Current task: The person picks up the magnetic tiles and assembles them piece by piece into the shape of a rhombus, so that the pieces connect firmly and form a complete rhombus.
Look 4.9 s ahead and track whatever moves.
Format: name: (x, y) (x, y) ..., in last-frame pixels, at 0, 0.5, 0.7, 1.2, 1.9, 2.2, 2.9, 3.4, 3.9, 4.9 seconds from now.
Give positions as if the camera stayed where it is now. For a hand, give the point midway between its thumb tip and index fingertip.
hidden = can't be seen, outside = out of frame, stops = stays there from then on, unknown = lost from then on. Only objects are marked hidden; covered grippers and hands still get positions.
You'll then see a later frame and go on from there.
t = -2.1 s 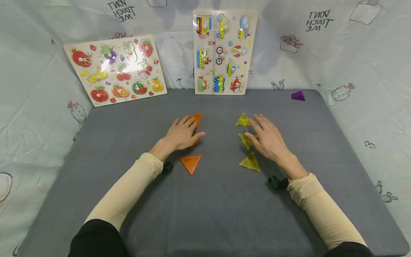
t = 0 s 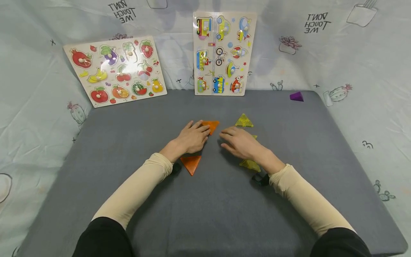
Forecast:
orange triangular magnetic tile: (211, 126) (210, 125) (208, 125) (203, 126) (206, 139) (206, 139) (204, 140) (205, 143) (210, 146) (215, 146)
orange triangular magnetic tile: (196, 141) (196, 141) (196, 141) (215, 142) (221, 147) (222, 147) (220, 149) (223, 144) (217, 143) (224, 141)
left hand: (208, 135) (202, 134) (200, 134) (196, 133) (201, 146) (205, 144) (202, 145) (205, 147) (206, 148) (192, 153)
right hand: (218, 141) (195, 157) (194, 156) (217, 157) (223, 155) (221, 155) (218, 153) (221, 144) (214, 142) (220, 141)

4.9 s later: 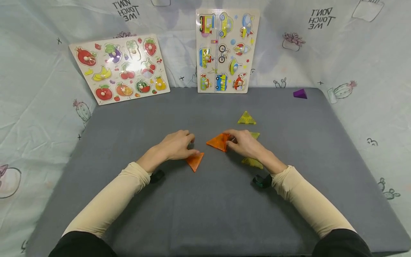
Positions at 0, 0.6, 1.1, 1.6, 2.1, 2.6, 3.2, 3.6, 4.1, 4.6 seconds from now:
orange triangular magnetic tile: (217, 143) (217, 143) (215, 144) (214, 144) (214, 145) (214, 145) (206, 141) (193, 131) stops
orange triangular magnetic tile: (227, 138) (226, 137) (224, 138) (223, 139) (221, 140) (219, 140) (211, 137) (196, 127) stops
orange triangular magnetic tile: (195, 161) (197, 154) (198, 139) (207, 137) (210, 138) (212, 138) (201, 134) (194, 131) (185, 128) (185, 128)
left hand: (195, 150) (195, 158) (194, 136) (203, 135) (212, 136) (215, 136) (202, 134) (188, 124) (218, 121) (238, 129)
right hand: (222, 138) (221, 138) (220, 139) (219, 139) (217, 140) (216, 141) (219, 139) (239, 138) (242, 142) (240, 143)

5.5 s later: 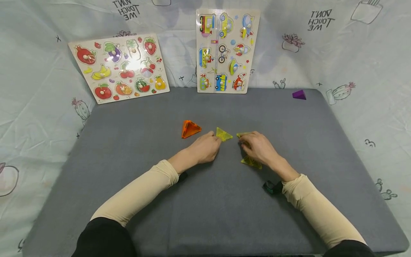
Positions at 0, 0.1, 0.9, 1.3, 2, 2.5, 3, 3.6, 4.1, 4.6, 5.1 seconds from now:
yellow triangular magnetic tile: (223, 135) (222, 139) (222, 147) (223, 147) (223, 146) (221, 145) (219, 142) (220, 142) (220, 142) (221, 144) hidden
yellow triangular magnetic tile: (242, 136) (241, 137) (240, 138) (234, 140) (226, 143) (224, 150) (221, 147) (223, 147) (223, 148) stops
yellow triangular magnetic tile: (252, 162) (252, 162) (252, 162) (252, 162) (252, 162) (252, 162) (251, 158) (241, 143) (234, 144) (228, 143) (227, 142)
left hand: (216, 146) (216, 150) (216, 154) (215, 151) (217, 154) (218, 147) (213, 144) (214, 146) (216, 147) (218, 147) (207, 131)
right hand: (239, 144) (238, 143) (241, 138) (236, 135) (226, 139) (224, 141) (244, 159) (239, 144) (232, 139) (225, 143) (223, 141)

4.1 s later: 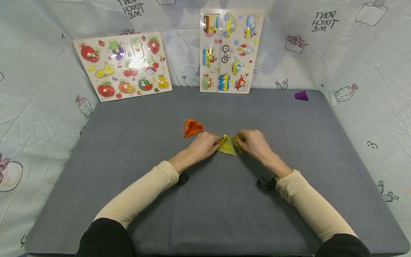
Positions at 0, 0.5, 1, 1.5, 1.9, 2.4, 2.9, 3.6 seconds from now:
orange triangular magnetic tile: (194, 129) (194, 129) (195, 130) (196, 130) (198, 136) (207, 147) (214, 147) (218, 147)
left hand: (218, 146) (221, 146) (210, 130) (190, 120) (195, 128) (204, 144) (211, 145) (215, 144)
right hand: (234, 138) (228, 142) (226, 141) (227, 142) (231, 141) (234, 145) (230, 146) (227, 145)

